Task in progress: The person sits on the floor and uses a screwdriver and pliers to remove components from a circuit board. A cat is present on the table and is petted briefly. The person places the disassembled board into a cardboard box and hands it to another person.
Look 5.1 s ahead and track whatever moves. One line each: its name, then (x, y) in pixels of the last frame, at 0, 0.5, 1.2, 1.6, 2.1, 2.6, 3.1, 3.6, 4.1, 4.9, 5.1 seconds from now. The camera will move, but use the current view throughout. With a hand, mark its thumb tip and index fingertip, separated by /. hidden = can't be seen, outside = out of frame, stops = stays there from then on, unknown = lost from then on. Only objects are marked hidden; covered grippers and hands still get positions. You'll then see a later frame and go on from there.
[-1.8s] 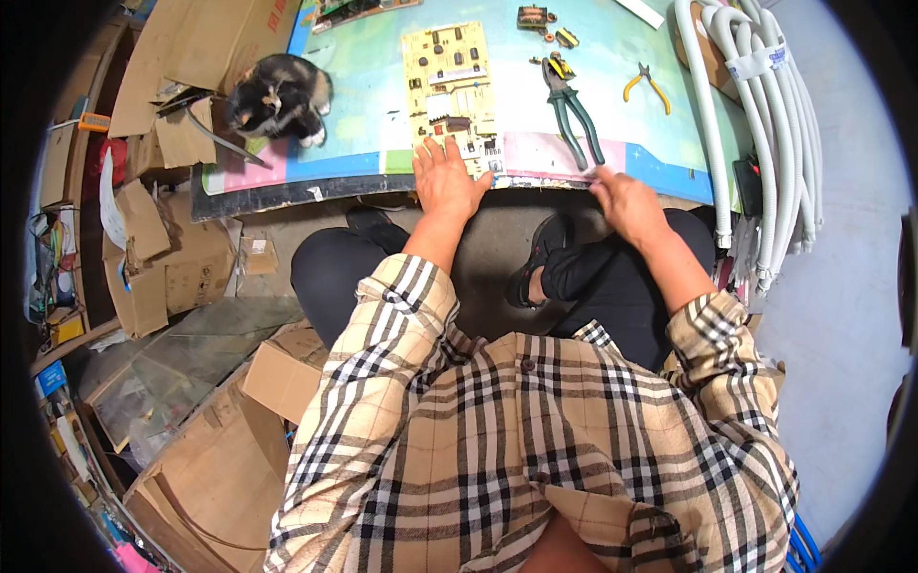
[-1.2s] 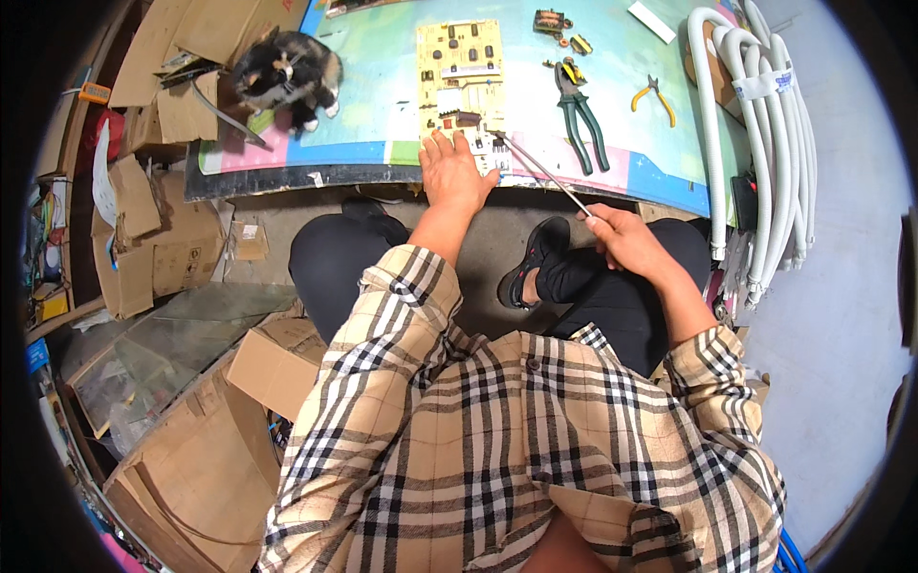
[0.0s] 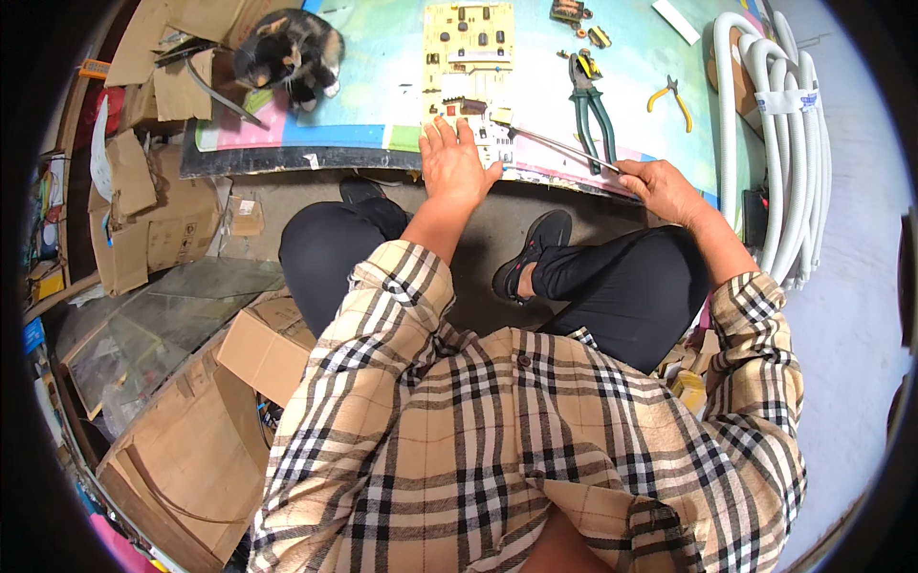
long green-handled screwdriver: (595, 160) (579, 175) (571, 176) (533, 202) (535, 204) (543, 208) (523, 207) (538, 223) (565, 211) (544, 199) (542, 201)
small yellow transformer: (501, 115) (501, 115) (501, 115) (501, 115) (489, 133) (492, 138) (510, 130) (523, 133) (543, 117) (564, 98) (564, 98)
right hand: (620, 173)/(611, 161) (604, 192)/(596, 184) (596, 202)/(604, 196) (542, 235)/(545, 242) (543, 234)/(549, 240) (554, 242)/(560, 250) (527, 231)/(529, 240) (542, 246)/(535, 266) (571, 231)/(564, 253) (543, 228)/(550, 227) (540, 234)/(549, 227)

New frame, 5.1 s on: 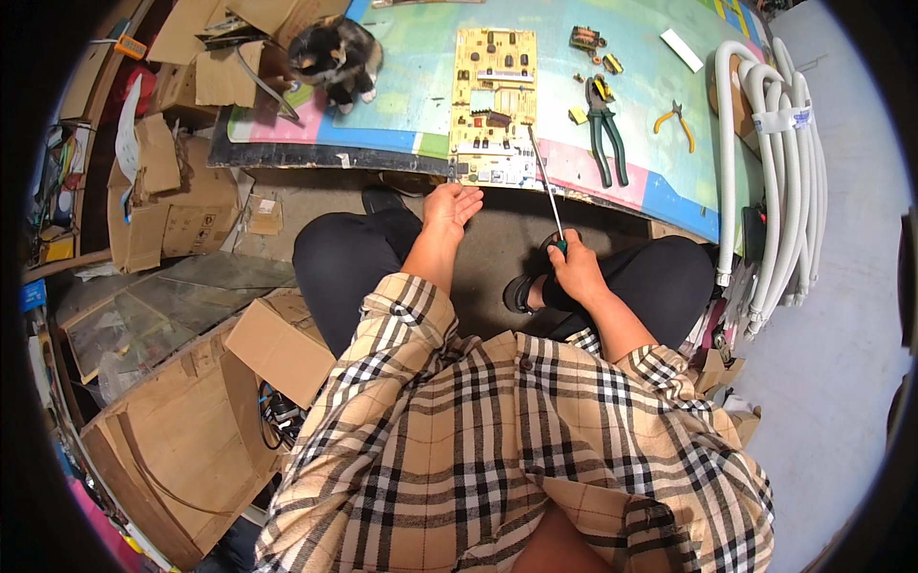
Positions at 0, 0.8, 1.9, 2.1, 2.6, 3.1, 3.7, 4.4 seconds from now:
long yellow circuit board: (495, 107) (494, 106) (497, 101) (500, 102) (506, 65) outside outside outside
long green-handled screwdriver: (555, 215) (551, 211) (542, 219) (544, 210) (578, 115) (460, 29) (469, 7) (463, 44)
left hand: (457, 182)/(466, 181) (464, 176)/(462, 175) (473, 175)/(468, 156) (478, 167)/(470, 148) (481, 125)/(479, 106) (414, 44)/(404, 33) outside (428, 87)/(448, 79)
right hand: (551, 247)/(560, 241) (548, 251)/(560, 243) (530, 252)/(540, 248) (530, 244)/(534, 242) (561, 145)/(555, 145) (437, 59)/(439, 58) (448, 19)/(441, 24) (447, 38)/(443, 39)

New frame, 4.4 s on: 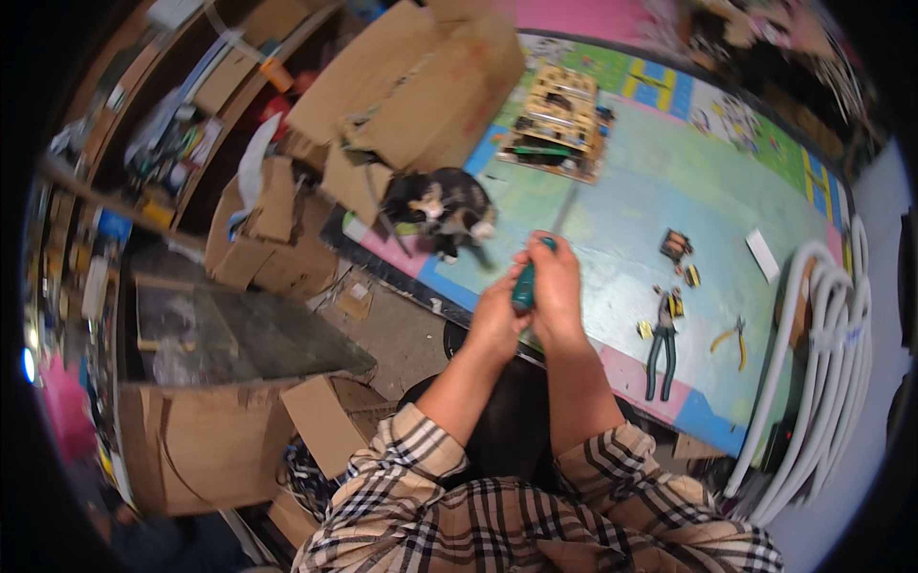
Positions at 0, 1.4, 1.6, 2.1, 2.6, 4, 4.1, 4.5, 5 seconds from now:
long green-handled screwdriver: (545, 246) (561, 224) (572, 226) (581, 234) (598, 237) (687, 329) stops
green-handled pliers: (663, 341) (663, 341) (663, 341) (663, 341) (663, 341) (660, 326) (661, 329) (645, 351) (725, 358)
left hand: (509, 271)/(528, 268) (557, 298)/(555, 282) (548, 290)/(550, 278) (532, 271)/(530, 261) (519, 271)/(516, 256) (511, 258)/(509, 245) (514, 258)/(510, 246) (514, 259)/(512, 246) (503, 250)/(499, 241)
right hand: (532, 240)/(530, 235) (566, 253)/(567, 248) (567, 247)/(570, 243) (567, 245)/(572, 243) (593, 240)/(593, 245) (649, 348)/(686, 332) (648, 354)/(685, 338) (657, 361)/(658, 357) (719, 377)/(745, 373)

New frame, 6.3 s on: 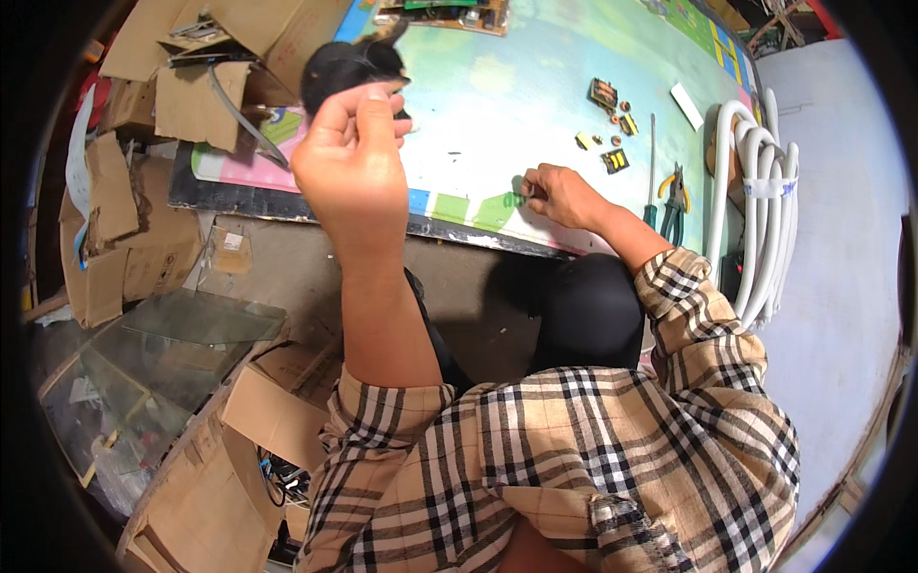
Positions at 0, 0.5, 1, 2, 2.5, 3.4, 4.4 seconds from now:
large cardboard box of circuit boards: (222, 40) (222, 40) (222, 40) outside outside outside outside
left hand: (375, 88)/(390, 87) (381, 63)/(407, 59) (349, 50)/(362, 48) (314, 2)/outside (372, 18)/outside (436, 65)/(437, 32) (466, 73)/(455, 32)
right hand: (534, 204)/(531, 194) (460, 172)/(465, 162) (490, 254)/(482, 244) (595, 136)/(595, 122) (536, 24)/(535, 22) outside outside

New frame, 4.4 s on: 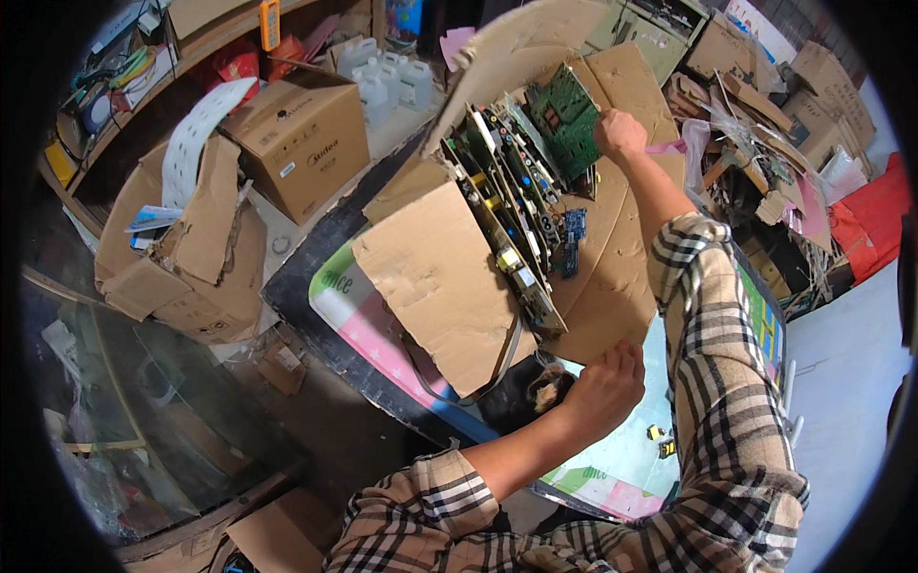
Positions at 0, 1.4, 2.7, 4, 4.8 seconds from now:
long green-handled screwdriver: (690, 460) (690, 460) (673, 451) (638, 527) (620, 550)
tan circuit board with copper coils: (565, 120) (600, 452) (594, 452) (596, 449) (589, 444)
large cardboard box of circuit boards: (509, 208) (479, 198) stops
left hand: (621, 378)/(628, 344) (575, 407)/(574, 388) (566, 432)/(555, 424) (569, 483)/(595, 428) (572, 482)/(609, 430)
right hand: (601, 115)/(603, 123) (613, 494)/(611, 480) (658, 487)/(671, 481) (634, 559)/(641, 545) outside/(625, 558)

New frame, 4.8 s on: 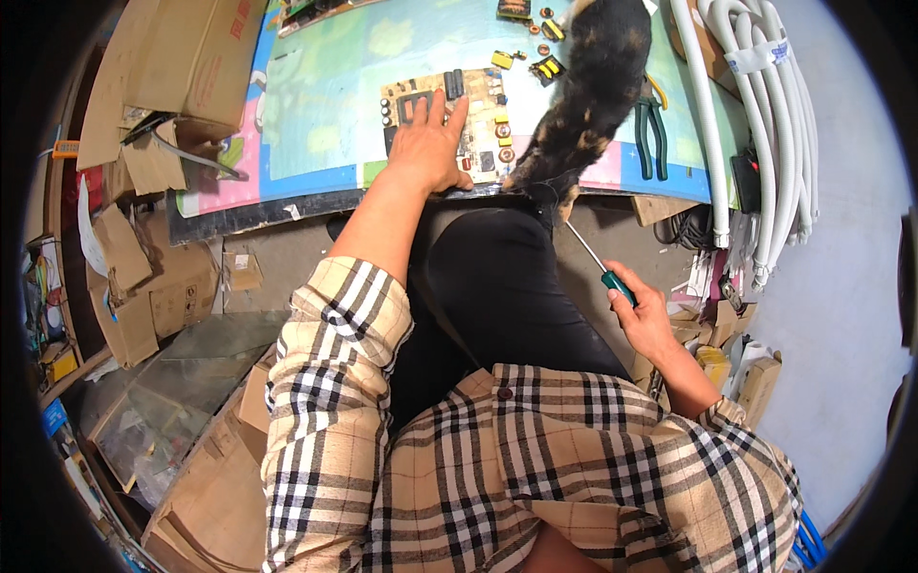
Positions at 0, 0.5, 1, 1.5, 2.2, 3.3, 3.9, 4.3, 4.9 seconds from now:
long green-handled screwdriver: (591, 254) (575, 241) (560, 239) (553, 235) (553, 231) (527, 219) (538, 220) (528, 217) (518, 208)
tan circuit board with copper coils: (448, 129) (450, 131) (449, 132) (444, 130) (444, 130) (425, 128) stops
left hand: (461, 183)/(462, 101) (460, 184)/(464, 99) (461, 184)/(467, 104) (457, 186)/(462, 107) (456, 187)/(462, 107) (436, 189)/(442, 109) unknown
right hand: (611, 293)/(608, 264) (609, 294)/(602, 265) (591, 297)/(586, 260) (580, 288)/(573, 256) (580, 286)/(569, 253) (556, 275)/(544, 244) (574, 277)/(558, 243) (558, 268)/(546, 238) (543, 260)/(534, 230)

